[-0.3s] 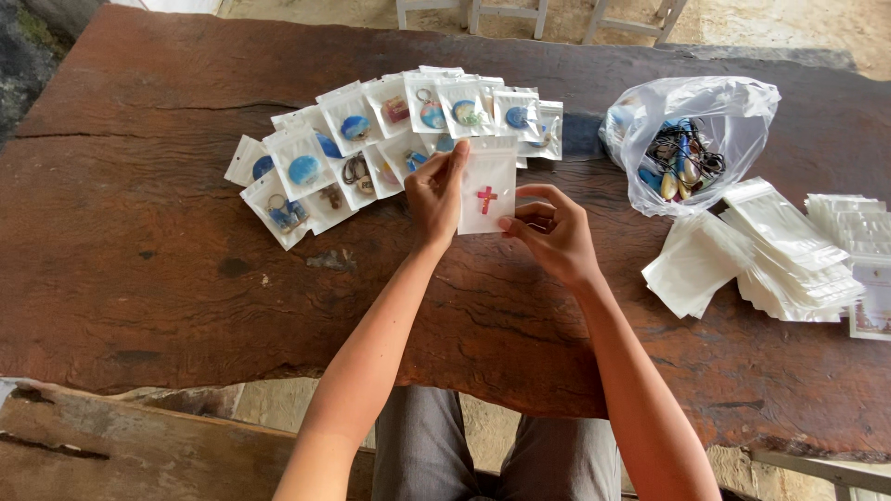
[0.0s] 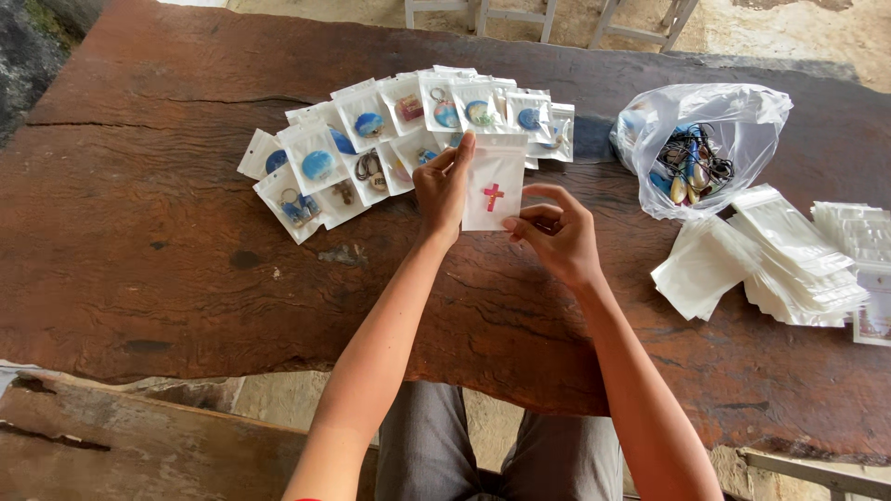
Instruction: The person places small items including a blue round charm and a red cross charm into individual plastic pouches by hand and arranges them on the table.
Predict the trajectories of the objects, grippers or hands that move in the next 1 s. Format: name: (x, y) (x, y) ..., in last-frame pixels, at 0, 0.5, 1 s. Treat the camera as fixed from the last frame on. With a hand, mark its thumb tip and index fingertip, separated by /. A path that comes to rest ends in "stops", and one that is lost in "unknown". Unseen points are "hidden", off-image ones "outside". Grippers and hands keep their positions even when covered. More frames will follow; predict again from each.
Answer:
plastic pouch with red cross charm: (491, 185) (489, 121) (330, 136)
left hand: (470, 144)/(477, 169) (490, 176)/(496, 197) (498, 185)/(497, 201)
right hand: (507, 226)/(522, 191) (500, 164)/(512, 125) (356, 155)/(346, 126)

